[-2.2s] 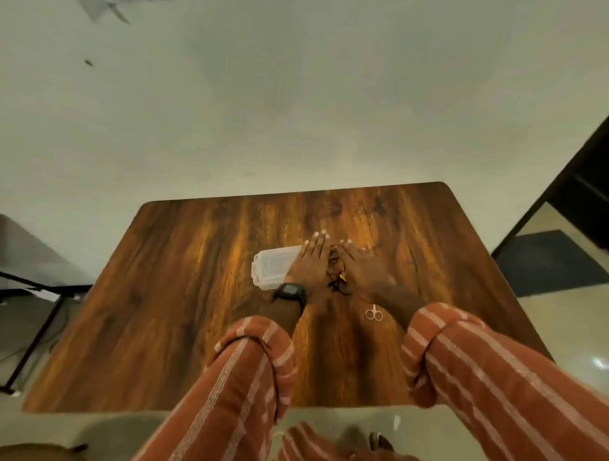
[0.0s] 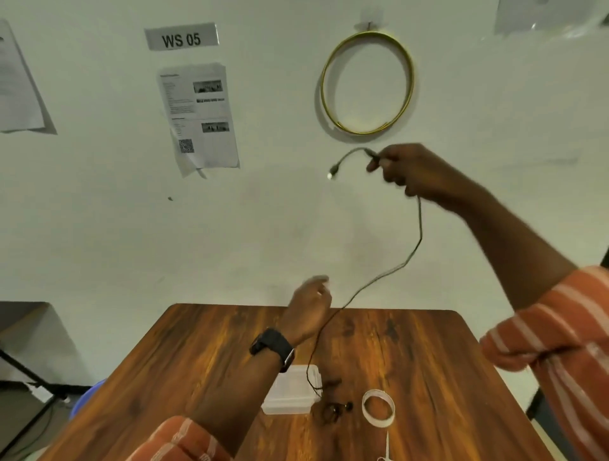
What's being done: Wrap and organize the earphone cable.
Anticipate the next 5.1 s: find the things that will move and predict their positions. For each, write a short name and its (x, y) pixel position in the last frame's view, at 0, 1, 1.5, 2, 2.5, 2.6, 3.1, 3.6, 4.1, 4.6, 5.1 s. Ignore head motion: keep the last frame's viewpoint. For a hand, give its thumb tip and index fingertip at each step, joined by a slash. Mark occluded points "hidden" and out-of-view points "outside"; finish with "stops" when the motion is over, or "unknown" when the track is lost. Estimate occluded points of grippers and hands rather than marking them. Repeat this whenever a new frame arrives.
black earphones with yellow tag: (366, 285) (342, 308) (358, 272) (342, 265) (305, 268) (297, 258) (284, 282) (350, 234) (309, 263) (337, 245) (288, 257)
left hand: (330, 295)/(334, 284) (274, 151)/(282, 134) (301, 214)/(334, 216) (305, 236)/(315, 222) (253, 137)/(255, 126) (244, 113)/(229, 96) (262, 116)/(258, 72) (282, 290)/(306, 313) (252, 153)/(270, 152) (296, 268)/(313, 264) (269, 180)/(272, 168)
right hand: (382, 166)/(367, 175) (306, 250)/(293, 253) (336, 204)/(333, 215) (343, 218)/(334, 231) (300, 306)/(292, 301) (304, 315)/(296, 315) (341, 303)/(337, 312) (391, 201)/(395, 203) (340, 289)/(327, 300) (375, 221)/(371, 239) (306, 316)/(300, 323)

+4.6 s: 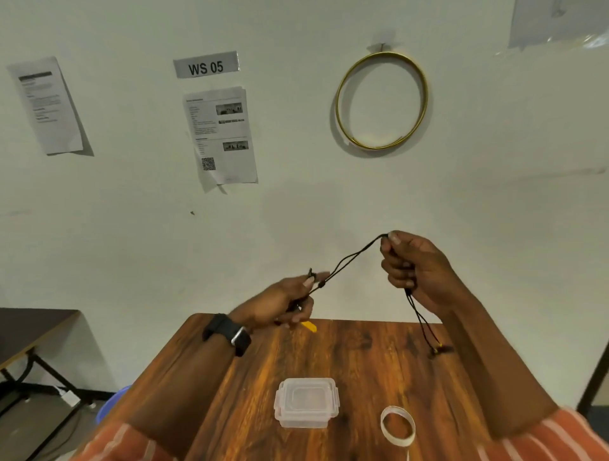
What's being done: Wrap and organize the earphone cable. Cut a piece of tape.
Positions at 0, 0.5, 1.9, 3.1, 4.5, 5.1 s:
black earphones with yellow tag: (352, 259) (305, 270) (343, 430) (342, 452) stops
roll of white tape: (398, 426) (398, 426) (398, 426) (398, 426) (343, 361) (344, 364)
left hand: (313, 280)/(329, 276) (286, 196)/(290, 185) (320, 418)/(333, 415) (327, 445)/(323, 446) (331, 363)/(331, 341) (327, 360)/(326, 349)
right hand: (390, 234)/(386, 253) (323, 328)/(317, 334) (358, 427)/(351, 429) (353, 446)/(360, 440) (353, 364)/(356, 344) (346, 381)/(357, 365)

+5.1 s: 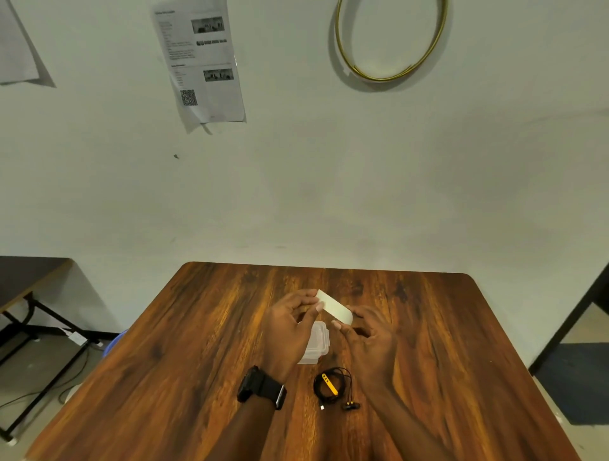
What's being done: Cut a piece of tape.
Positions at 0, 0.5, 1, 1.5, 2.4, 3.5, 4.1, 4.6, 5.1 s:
roll of white tape: (334, 308) (327, 303) (334, 304) (340, 315) (328, 342) (328, 354) (328, 347) (320, 332) (310, 325)
small metal scissors: (387, 406) (387, 406) (387, 406) (387, 406) (387, 406) (394, 406) (384, 382) (376, 360) (354, 310)
left hand: (317, 305)/(316, 295) (299, 287)/(302, 287) (303, 288)/(308, 270) (323, 294)/(327, 291) (320, 301)/(319, 305) (321, 307)/(320, 311) (313, 301)/(314, 301) (307, 291)/(308, 288) (303, 280)/(306, 279)
right hand: (336, 324)/(347, 310) (333, 324)/(344, 310) (350, 299)/(347, 288) (349, 304)/(339, 310) (388, 416)/(387, 400) (394, 424)/(390, 417) unknown

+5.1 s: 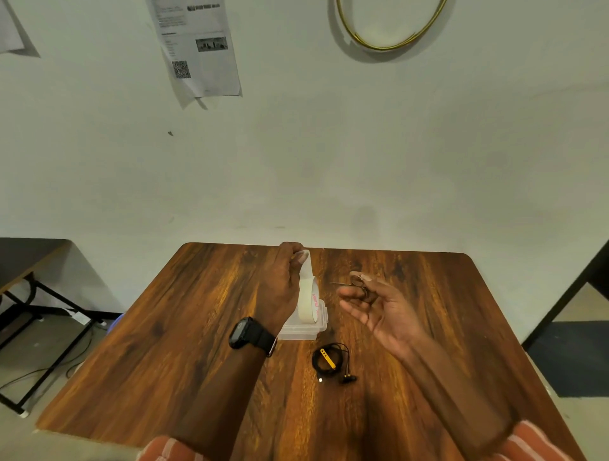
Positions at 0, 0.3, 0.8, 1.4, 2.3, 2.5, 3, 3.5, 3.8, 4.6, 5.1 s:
roll of white tape: (308, 299) (309, 300) (309, 307) (314, 305) (316, 307) (318, 306) (320, 306) (317, 316) (318, 320) (321, 310) (319, 309)
small metal scissors: (352, 285) (350, 292) (341, 283) (335, 270) (332, 277) (333, 278) (332, 278) (367, 344) (372, 338) (344, 284) (342, 279)
left hand: (302, 255)/(304, 254) (303, 254)/(306, 255) (308, 259)/(309, 257) (310, 255)/(313, 254) (309, 257)/(312, 253) (311, 258)/(315, 257) (310, 256)/(313, 254) (312, 268)/(311, 269) (313, 271)/(314, 271) (318, 257)/(320, 259) (316, 255)/(318, 254)
right hand: (363, 281)/(350, 277) (361, 286)/(353, 303) (351, 291)/(363, 310) (342, 277)/(355, 295) (335, 285)/(355, 302) (337, 283)/(354, 301) (337, 285)/(353, 302) (364, 353)/(374, 360) (372, 351)/(371, 346) (351, 296)/(348, 288) (351, 290)/(345, 285)

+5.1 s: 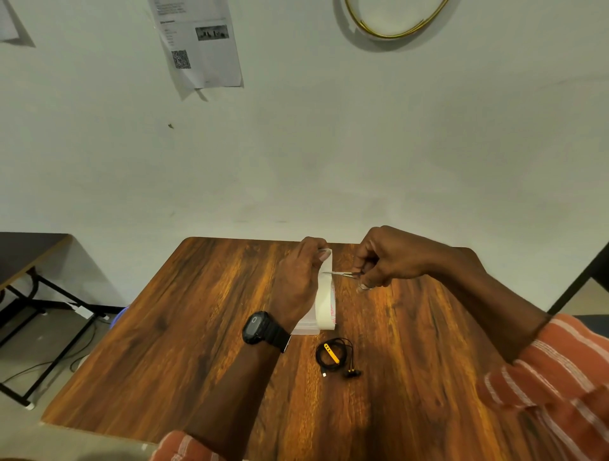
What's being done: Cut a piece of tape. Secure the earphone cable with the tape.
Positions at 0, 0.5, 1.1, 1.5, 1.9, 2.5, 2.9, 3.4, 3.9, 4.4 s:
black earphones with yellow tag: (334, 355) (334, 355) (334, 355) (334, 355) (334, 355) (334, 355) (334, 355) (334, 355) (336, 350) (339, 331)
roll of white tape: (325, 306) (321, 313) (334, 344) (351, 339) (382, 356) (414, 383) stops
small metal scissors: (347, 275) (367, 312) (399, 373) stops
piece of white tape: hidden hidden hidden (344, 300) (319, 294) (337, 337) (368, 326) (399, 380) (399, 382) (350, 340)
left hand: (322, 251)/(324, 250) (316, 260)/(317, 260) (324, 297)/(325, 301) (337, 290)/(339, 292) (314, 291)/(313, 289) (340, 340)/(338, 337) (326, 317)/(330, 313) (326, 350)/(319, 349) (326, 345)/(325, 350) (334, 326)/(342, 327)
right hand: (358, 286)/(352, 281) (369, 325)/(383, 329) (369, 335)/(371, 335) (346, 316)/(345, 315) (378, 351)/(377, 353) (349, 326)/(333, 337) (366, 329)/(367, 328) (397, 385)/(396, 385) (398, 384)/(397, 382) (347, 342)/(348, 341)

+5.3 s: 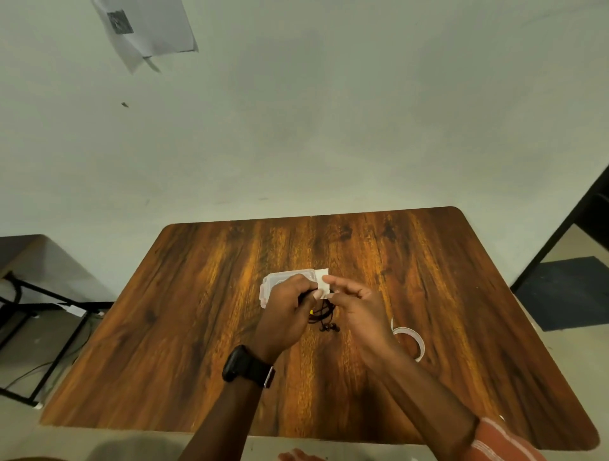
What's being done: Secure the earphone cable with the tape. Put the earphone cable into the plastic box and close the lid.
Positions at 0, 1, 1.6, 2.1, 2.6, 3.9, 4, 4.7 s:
black earphones with yellow tag: (322, 312) (329, 311) (327, 312) (331, 317) (340, 326) (322, 237) (313, 240) (301, 303)
piece of white tape: (323, 282) (317, 282) (318, 294) (327, 302) (334, 304) (327, 221) (318, 227) (298, 290)
clear plastic box lid: (285, 285) (285, 285) (285, 285) (285, 285) (285, 285) (293, 270) (263, 269) (232, 292)
left hand: (316, 291)/(321, 295) (313, 279)/(325, 272) (311, 294)/(322, 286) (320, 302)/(325, 298) (327, 301)/(331, 301) (293, 294)/(281, 272) (276, 287)/(257, 275) (246, 311)/(222, 288)
right hand: (331, 296)/(325, 281) (327, 287)/(327, 268) (328, 297)/(327, 309) (328, 305)/(323, 311) (335, 304)/(332, 313) (329, 223)/(324, 222) (322, 229)/(316, 228) (300, 289)/(300, 295)

